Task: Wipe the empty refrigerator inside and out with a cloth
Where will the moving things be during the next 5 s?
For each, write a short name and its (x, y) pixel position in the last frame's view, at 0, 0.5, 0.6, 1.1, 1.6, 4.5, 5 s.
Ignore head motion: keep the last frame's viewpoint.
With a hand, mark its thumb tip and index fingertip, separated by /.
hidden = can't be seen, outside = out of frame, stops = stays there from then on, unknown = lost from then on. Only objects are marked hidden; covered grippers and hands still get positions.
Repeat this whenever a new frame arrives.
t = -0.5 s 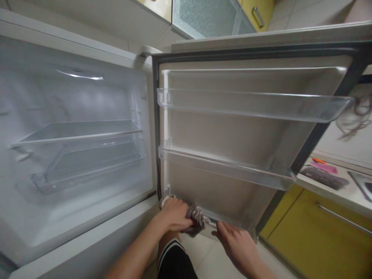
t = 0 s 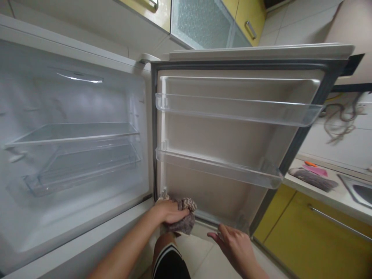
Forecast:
brown patterned cloth: (194, 223) (203, 227) (190, 223) (203, 233) (209, 232) (179, 219) (222, 227)
right hand: (212, 233)/(223, 237) (217, 232)/(220, 236) (214, 234)/(220, 238) (222, 231)/(221, 236) (226, 238)/(233, 242) unknown

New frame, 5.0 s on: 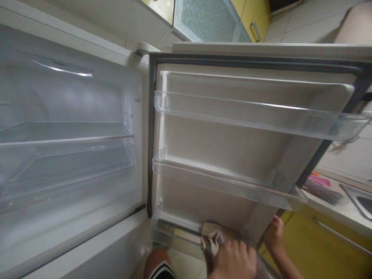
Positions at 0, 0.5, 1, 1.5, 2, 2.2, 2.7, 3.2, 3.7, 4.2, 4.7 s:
brown patterned cloth: (224, 246) (165, 231) (154, 225) outside (165, 256) (199, 246) (192, 244) (188, 242) (197, 245) outside (118, 267)
left hand: (252, 271)/(247, 254) (172, 239)/(179, 232) (141, 222)/(144, 212) (53, 271)/(88, 232) unknown
right hand: (273, 216)/(261, 214) (263, 230)/(271, 217) (200, 248)/(212, 251) (142, 272)/(145, 229) (202, 223)/(201, 205) (235, 226)/(233, 210) outside/(209, 250) (201, 253)/(198, 241) (228, 257)/(220, 244) outside/(208, 248) (156, 237)/(158, 252)

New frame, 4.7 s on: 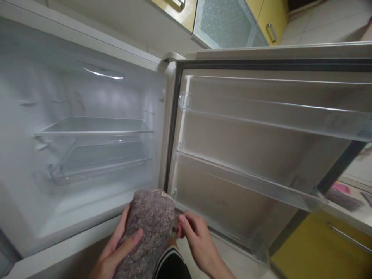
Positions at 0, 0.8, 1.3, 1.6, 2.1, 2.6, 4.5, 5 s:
brown patterned cloth: (148, 232) (157, 227) (183, 231) (185, 210) (187, 191) (205, 211) (243, 257) (199, 235)
right hand: (178, 215)/(177, 228) (182, 210)/(191, 195) (192, 237)/(192, 213) unknown

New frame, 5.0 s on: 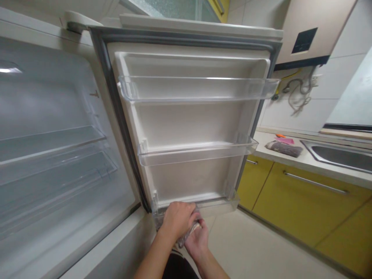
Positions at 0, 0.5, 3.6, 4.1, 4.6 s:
brown patterned cloth: (189, 228) hidden (151, 259) (206, 223) (169, 218)
left hand: (197, 214)/(192, 214) (198, 217)/(193, 216) (191, 233)/(186, 216) (159, 219)/(152, 205) (159, 219)/(154, 206)

